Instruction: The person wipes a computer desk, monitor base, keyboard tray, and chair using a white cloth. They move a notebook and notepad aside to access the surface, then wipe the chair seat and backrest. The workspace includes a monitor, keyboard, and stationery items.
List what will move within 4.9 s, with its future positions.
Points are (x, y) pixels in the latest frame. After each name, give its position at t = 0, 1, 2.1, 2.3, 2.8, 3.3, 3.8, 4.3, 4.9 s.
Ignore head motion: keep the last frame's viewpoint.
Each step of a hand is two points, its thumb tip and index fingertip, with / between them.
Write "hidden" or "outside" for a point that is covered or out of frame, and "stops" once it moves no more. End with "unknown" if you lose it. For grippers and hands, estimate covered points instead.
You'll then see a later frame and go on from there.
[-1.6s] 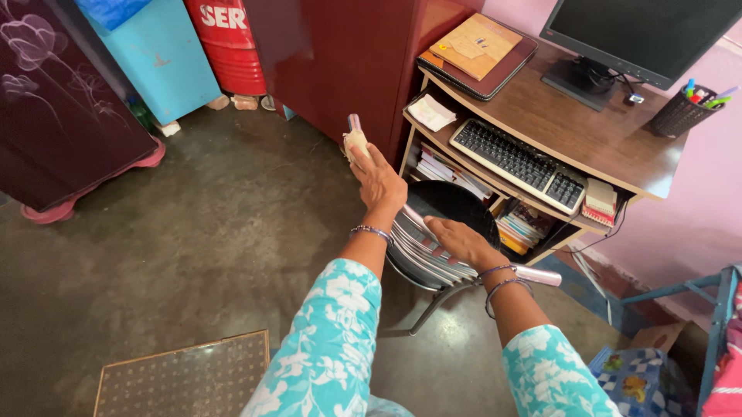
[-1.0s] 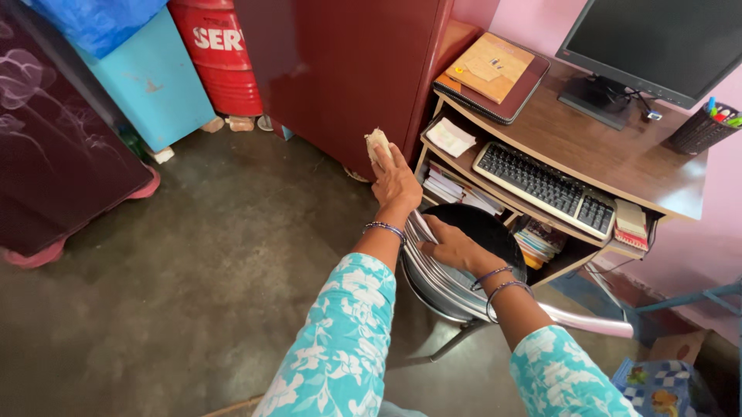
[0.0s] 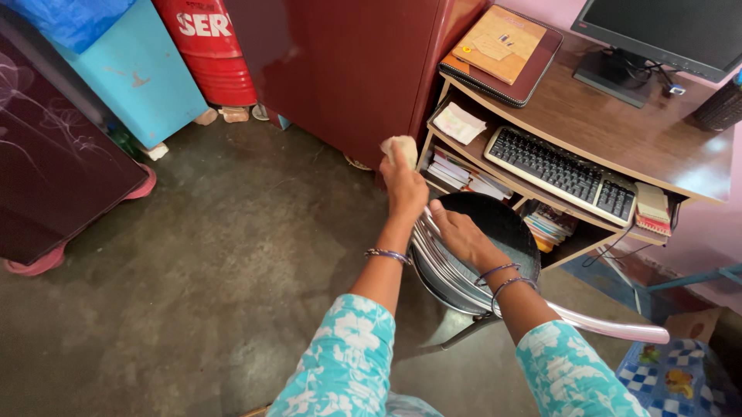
off-white wiping cloth: (400, 151) (413, 159) (412, 147) (399, 149) (407, 169) (446, 209) (488, 241) (558, 284) (607, 328)
left hand: (414, 168)/(393, 138) (386, 142)/(406, 150) (416, 149)/(409, 142) (405, 145)/(399, 148) (436, 190)/(413, 163) (473, 233)/(464, 210) (515, 264)/(505, 241) (589, 302)/(578, 279) (675, 344)/(667, 325)
right hand: (435, 203)/(437, 224) (434, 211)/(442, 236) (451, 196)/(443, 218) (446, 199)/(448, 226) (456, 196)/(453, 223) (513, 248)/(510, 268) (566, 288)/(560, 280) (610, 293)/(600, 295) (670, 282)/(618, 270)

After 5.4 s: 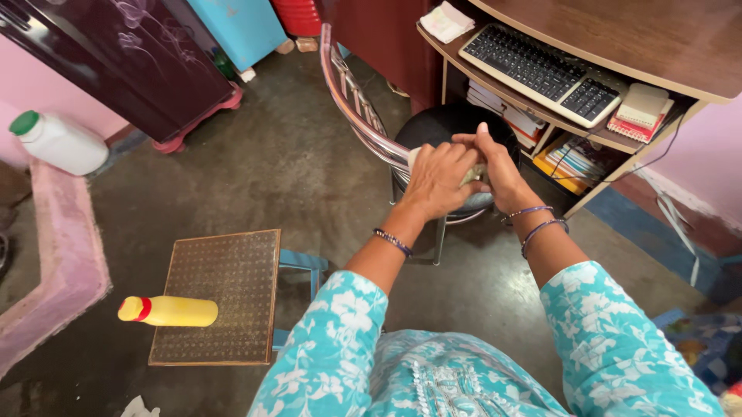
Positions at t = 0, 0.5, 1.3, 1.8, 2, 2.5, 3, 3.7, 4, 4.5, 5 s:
off-white wiping cloth: (446, 168) (461, 122) (504, 120) (502, 122) (489, 123) (464, 129) (449, 139) (434, 108) (478, 106) (451, 104) (404, 151)
left hand: (484, 187)/(475, 162) (451, 106)/(454, 105) (494, 105)/(483, 107) (476, 115)/(469, 116) (463, 118)/(458, 120) (439, 131)/(431, 130) (471, 149)/(451, 132) (447, 113)/(431, 103) (495, 132)/(488, 110) (462, 114)/(446, 99) (419, 150)/(396, 154)
right hand: (485, 125)/(454, 141) (491, 119)/(476, 118) (518, 105)/(519, 96) (513, 110)/(511, 111) (500, 116)/(504, 119) (485, 119)/(482, 110) (478, 148)/(468, 131) (471, 115)/(473, 105) (485, 106)/(489, 97) (475, 114)/(478, 103) (462, 125)/(464, 115)

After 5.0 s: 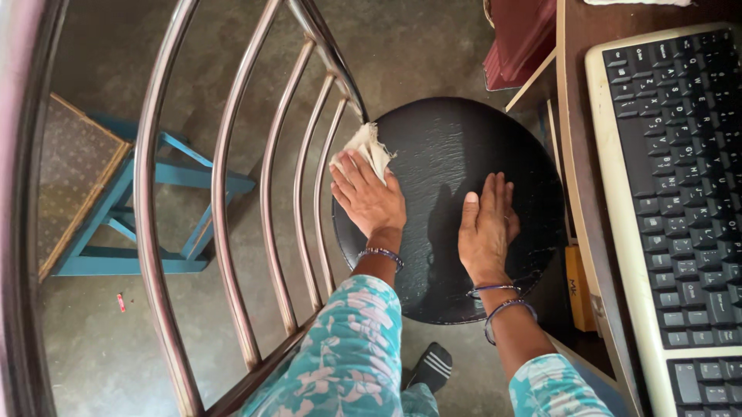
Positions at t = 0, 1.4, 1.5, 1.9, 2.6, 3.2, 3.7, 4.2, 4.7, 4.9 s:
off-white wiping cloth: (364, 154) (369, 199) (358, 184) (467, 194) (503, 140) (436, 95) outside outside outside outside
left hand: (387, 170)/(349, 149) (393, 223)/(364, 195) (389, 205)/(359, 180) (459, 194)/(456, 190) (487, 167)/(492, 174) outside outside outside outside outside
right hand: (470, 194)/(493, 174) (458, 243)/(484, 221) (456, 244)/(482, 222) (476, 234)/(489, 214) (534, 170)/(485, 148) (486, 45)/(443, 24) outside outside outside outside

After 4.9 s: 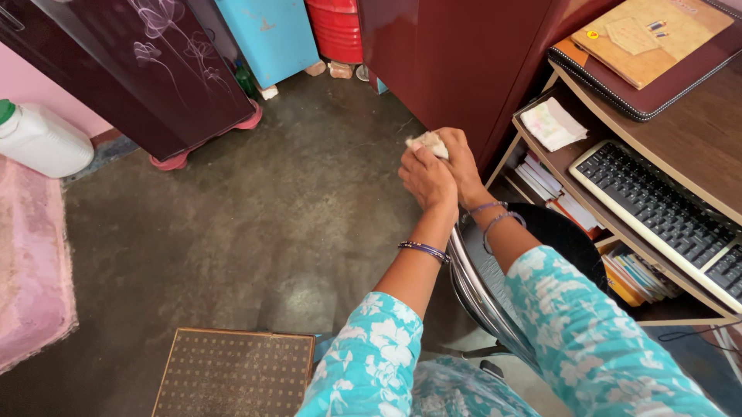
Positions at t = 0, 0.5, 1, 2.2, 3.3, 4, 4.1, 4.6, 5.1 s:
off-white wiping cloth: (429, 145) (426, 143) (452, 144) (464, 169) (484, 153) (485, 122) (487, 123) (489, 141) (457, 166)
left hand: (418, 146)/(413, 148) (421, 149)/(418, 151) (426, 145)/(422, 152) (457, 154)/(439, 159) (449, 108)/(440, 97) (484, 112)/(489, 114) (489, 112)/(492, 117) (495, 117)/(504, 129) (457, 148)/(468, 158)
right hand: (433, 150)/(434, 134) (422, 151)/(428, 148) (443, 148)/(441, 141) (452, 170)/(437, 165) (497, 127)/(484, 119) (491, 97)/(491, 99) (493, 97)/(494, 101) (509, 136)/(514, 139) (481, 167)/(487, 175)

